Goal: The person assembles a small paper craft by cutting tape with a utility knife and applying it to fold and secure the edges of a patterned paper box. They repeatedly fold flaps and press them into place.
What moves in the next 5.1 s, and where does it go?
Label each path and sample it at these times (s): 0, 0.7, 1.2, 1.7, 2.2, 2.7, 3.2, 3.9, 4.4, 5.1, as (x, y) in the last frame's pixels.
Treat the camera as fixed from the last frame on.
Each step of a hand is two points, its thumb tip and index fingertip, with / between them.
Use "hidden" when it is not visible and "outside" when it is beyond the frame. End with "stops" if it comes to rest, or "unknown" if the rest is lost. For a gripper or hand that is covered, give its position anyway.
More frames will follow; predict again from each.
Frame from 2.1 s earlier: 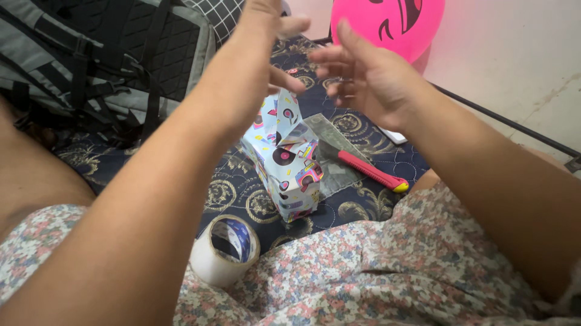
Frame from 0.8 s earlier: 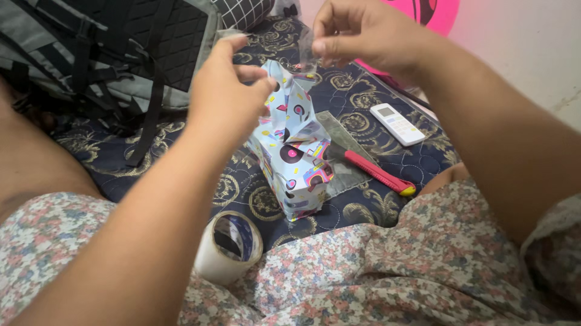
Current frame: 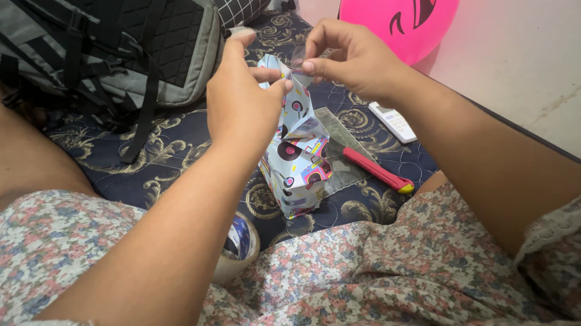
piece of clear tape: (241, 32) (244, 34) (249, 42) (249, 49) (251, 45) (258, 44) (255, 46) (235, 56) (300, 40) (323, 46)
left hand: (287, 85)/(250, 35) (291, 84)/(252, 39) (293, 91)/(256, 48) (290, 95)/(256, 55) (290, 93)/(258, 51) (297, 93)/(264, 49) (292, 94)/(262, 52) (278, 87)/(251, 59) (260, 16)/(325, 49) (317, 44)/(342, 63)
right hand: (305, 69)/(311, 60) (299, 69)/(312, 58) (299, 71)/(305, 37) (299, 80)/(311, 22) (309, 76)/(307, 63) (302, 77)/(301, 61) (302, 74)/(306, 85) (305, 88)/(294, 68) outside/(314, 37) (343, 51)/(333, 50)

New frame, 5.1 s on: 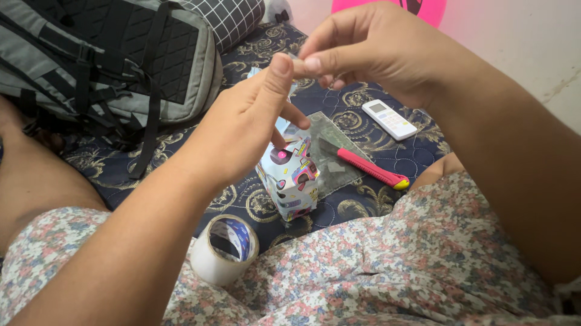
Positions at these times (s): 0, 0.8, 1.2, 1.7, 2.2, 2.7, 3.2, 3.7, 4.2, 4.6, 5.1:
patterned paper box: (286, 163) (275, 155) (276, 156) (274, 160) (266, 164) (264, 162) (264, 165) stops
piece of clear tape: (296, 60) (317, 69) (297, 95) (275, 111) (267, 107) (258, 112) (252, 112) (247, 111) (249, 109) hidden hidden
left hand: (284, 60)/(318, 72) (289, 80)/(276, 70) (272, 103)/(252, 83) (264, 101)/(247, 95) (247, 108)/(229, 100) (242, 100)/(230, 108) (238, 96)/(227, 107) (241, 96)/(229, 103) (245, 97)/(234, 107) (245, 116)/(232, 102) (233, 120)/(229, 101)
right hand: (315, 62)/(308, 61) (323, 76)/(328, 74) (310, 97)/(306, 96) (281, 113)/(277, 115) (273, 114)/(281, 110) (265, 117)/(266, 120) (256, 120)/(263, 117) (252, 119)/(258, 120) (250, 118)/(256, 121) (249, 124)/(253, 122) (256, 130)/(254, 121)

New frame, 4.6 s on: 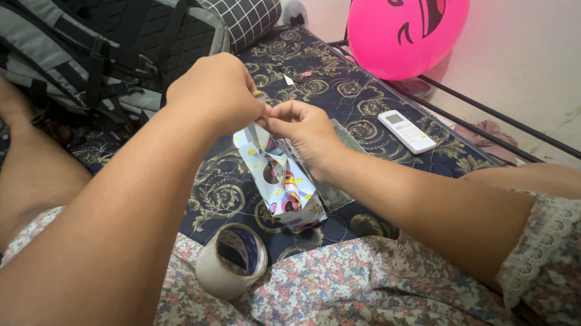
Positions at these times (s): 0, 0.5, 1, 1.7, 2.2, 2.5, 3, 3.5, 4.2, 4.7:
left hand: (261, 114)/(249, 99) (249, 118)/(246, 98) (254, 120)/(252, 99) (259, 114)/(248, 93) (258, 114)/(254, 99) (259, 113)/(254, 100) (261, 114)/(255, 99) (260, 113)/(256, 99) (263, 110)/(259, 96) (271, 108)/(267, 94)
right hand: (264, 123)/(268, 121) (271, 129)/(268, 119) (276, 124)/(275, 104) (287, 118)/(267, 119) (274, 129)/(269, 123) (275, 129)/(272, 125) (276, 131)/(280, 124) (277, 131)/(273, 126) (278, 137)/(272, 132) (274, 117)/(267, 116)

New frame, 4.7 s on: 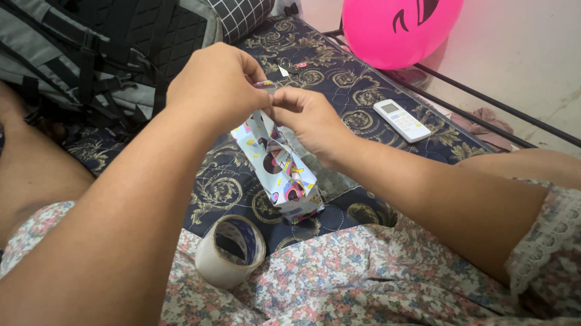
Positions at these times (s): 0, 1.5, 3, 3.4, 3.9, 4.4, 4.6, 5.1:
patterned paper box: (277, 160) (287, 146) (273, 159) stops
left hand: (262, 102)/(257, 88) outside (239, 87)/(231, 85) (236, 88)/(229, 85) (239, 88)/(234, 84) (241, 88)/(235, 87) (240, 88)/(236, 87) (249, 89)/(244, 83)
right hand: (265, 111)/(259, 110) (312, 37)/(312, 47) (290, 114)/(285, 102) (285, 118)/(260, 83) (278, 123)/(252, 79) (282, 129)/(263, 61) (279, 131)/(261, 63) (279, 128)/(257, 62)

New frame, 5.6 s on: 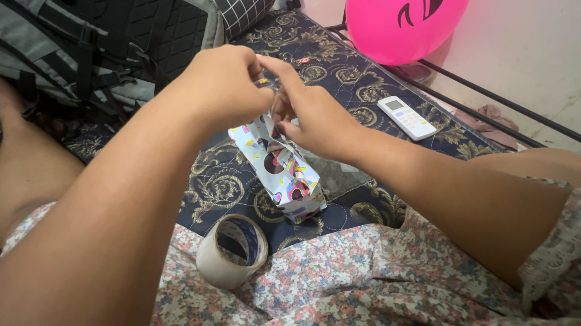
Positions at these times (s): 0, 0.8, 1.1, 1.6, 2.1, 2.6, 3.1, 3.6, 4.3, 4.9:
left hand: (262, 94)/(253, 79) (260, 112)/(252, 94) (261, 115)/(250, 92) (261, 115)/(248, 100) (251, 111)/(245, 107) (250, 115)/(238, 114) (257, 118)/(240, 117) (256, 115)/(237, 116) (256, 106)/(259, 86) (259, 100)/(263, 92)
right hand: (282, 123)/(261, 55) (273, 130)/(272, 56) (274, 131)/(263, 67) (273, 128)/(261, 72) (281, 131)/(284, 93) (275, 125)/(269, 120) (271, 122)/(264, 123) (270, 118)/(262, 122) (277, 120)/(272, 115) (278, 123)/(271, 120)

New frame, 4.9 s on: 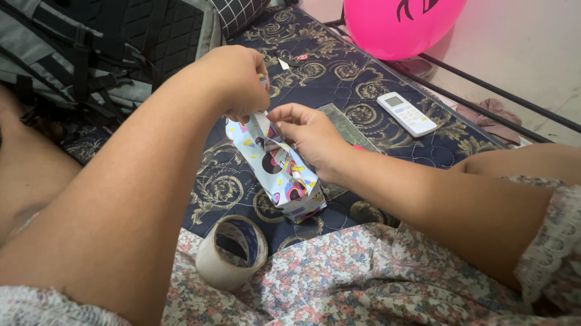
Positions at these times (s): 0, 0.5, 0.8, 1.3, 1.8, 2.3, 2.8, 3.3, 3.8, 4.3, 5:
pink utility knife: (360, 149) (360, 149) (360, 149) (360, 149) (360, 149) (360, 149) (360, 149) (360, 149) (360, 149) (360, 149) (352, 136)
left hand: (256, 101)/(261, 93) (257, 103)/(264, 94) (258, 106)/(266, 93) (241, 106)/(249, 90) (238, 125)/(234, 121) (232, 123)/(223, 120) (244, 126)/(229, 115) (260, 92)/(247, 86) (268, 80)/(263, 84) (275, 80)/(268, 84) (267, 78)/(262, 86)
right hand: (276, 123)/(269, 120) (279, 129)/(270, 121) (280, 129)/(268, 123) (271, 134)/(261, 128) (258, 133)/(252, 128) (262, 134)/(258, 130) (263, 134)/(259, 128) (270, 124)/(263, 122) (279, 108)/(277, 99) (293, 83)/(284, 86) (327, 96)/(313, 91)

